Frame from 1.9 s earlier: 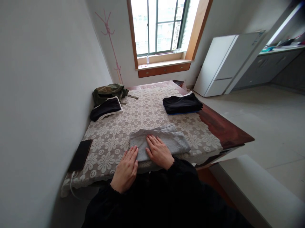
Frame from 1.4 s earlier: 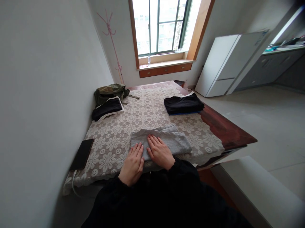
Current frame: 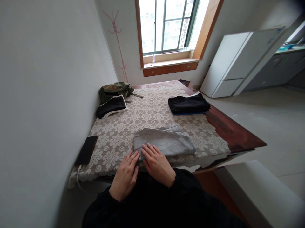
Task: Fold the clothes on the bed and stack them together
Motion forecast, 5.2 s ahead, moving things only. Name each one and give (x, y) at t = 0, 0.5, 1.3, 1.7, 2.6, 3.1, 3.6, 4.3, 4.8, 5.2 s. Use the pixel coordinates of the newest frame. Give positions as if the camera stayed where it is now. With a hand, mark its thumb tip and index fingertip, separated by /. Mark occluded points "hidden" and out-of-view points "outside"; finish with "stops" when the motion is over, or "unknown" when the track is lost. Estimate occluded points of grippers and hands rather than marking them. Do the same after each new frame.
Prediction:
left hand: (136, 167)/(141, 154) (136, 169)/(141, 155) (136, 169)/(140, 156) (148, 167)/(150, 147) (135, 167)/(137, 157) (137, 162)/(138, 158) (141, 160)/(142, 160) (146, 160)/(146, 160) (141, 160)/(141, 161) (139, 160)/(140, 161)
right hand: (145, 160)/(141, 148) (146, 166)/(142, 150) (174, 160)/(172, 140) (153, 163)/(147, 146) (166, 162)/(166, 142) (164, 158)/(164, 143) (150, 159)/(149, 159) (152, 159)/(152, 160) (168, 156)/(162, 154) (181, 154)/(175, 152)

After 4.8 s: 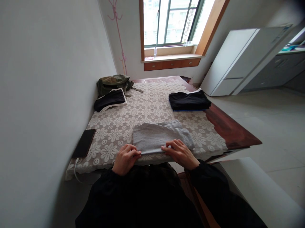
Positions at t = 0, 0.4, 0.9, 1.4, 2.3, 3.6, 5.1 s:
left hand: (140, 154)/(140, 156) (138, 154)/(138, 156) (136, 156)/(135, 157) (136, 150)/(135, 153) (136, 150)/(136, 146) (135, 151)/(136, 146) (133, 149)/(135, 146)
right hand: (167, 152)/(161, 149) (180, 150)/(174, 147) (186, 149)/(178, 146) (169, 152)/(165, 150) (138, 150)/(137, 146) (160, 145)/(158, 140) (167, 147)/(164, 144)

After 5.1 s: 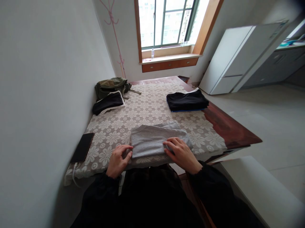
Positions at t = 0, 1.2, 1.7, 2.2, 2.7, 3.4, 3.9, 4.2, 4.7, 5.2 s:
light grey garment: (160, 139) (161, 140) (158, 144) (143, 165) (151, 152) (175, 109) (188, 74) (187, 77) (187, 86) (189, 90)
left hand: (131, 152)/(133, 149) (139, 142)/(139, 133) (139, 148)/(134, 133) (117, 170)/(116, 150) (126, 161)/(123, 138) (139, 145)/(139, 132) (141, 147)/(144, 138) stops
right hand: (165, 149)/(162, 145) (139, 201)/(135, 192) (165, 177)/(153, 163) (178, 162)/(168, 158) (184, 154)/(180, 135) (188, 97)/(183, 94) (198, 61)/(196, 59) (195, 65)/(191, 63) (201, 74)/(197, 72) (205, 79)/(201, 77)

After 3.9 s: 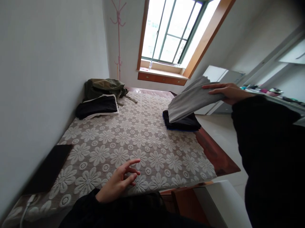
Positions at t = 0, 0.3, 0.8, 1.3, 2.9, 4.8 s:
light grey garment: (193, 99) (191, 101) (187, 108) (187, 111) (188, 110) (185, 118)
right hand: (207, 91)/(203, 88) (201, 93)/(197, 90) (201, 101)/(197, 98) (203, 106)/(199, 103) (199, 103)/(196, 98) (201, 122)/(198, 117)

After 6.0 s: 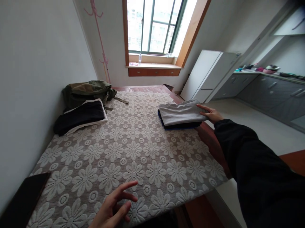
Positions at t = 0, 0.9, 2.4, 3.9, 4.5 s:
left hand: (130, 201)/(135, 184) (131, 200)/(136, 183) (124, 192)/(130, 178) (120, 172)/(123, 159) (94, 119)/(92, 117)
right hand: (199, 112)/(196, 105) (168, 112)/(168, 106) (167, 124)/(166, 115) (163, 135)/(167, 122) (165, 134)/(171, 121)

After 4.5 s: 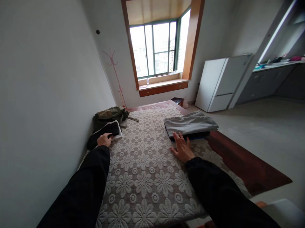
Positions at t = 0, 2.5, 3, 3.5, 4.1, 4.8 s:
black garment: (104, 134) outside outside (135, 227) (143, 164) (143, 163)
left hand: (112, 137)/(111, 135) outside outside/(63, 223) unknown

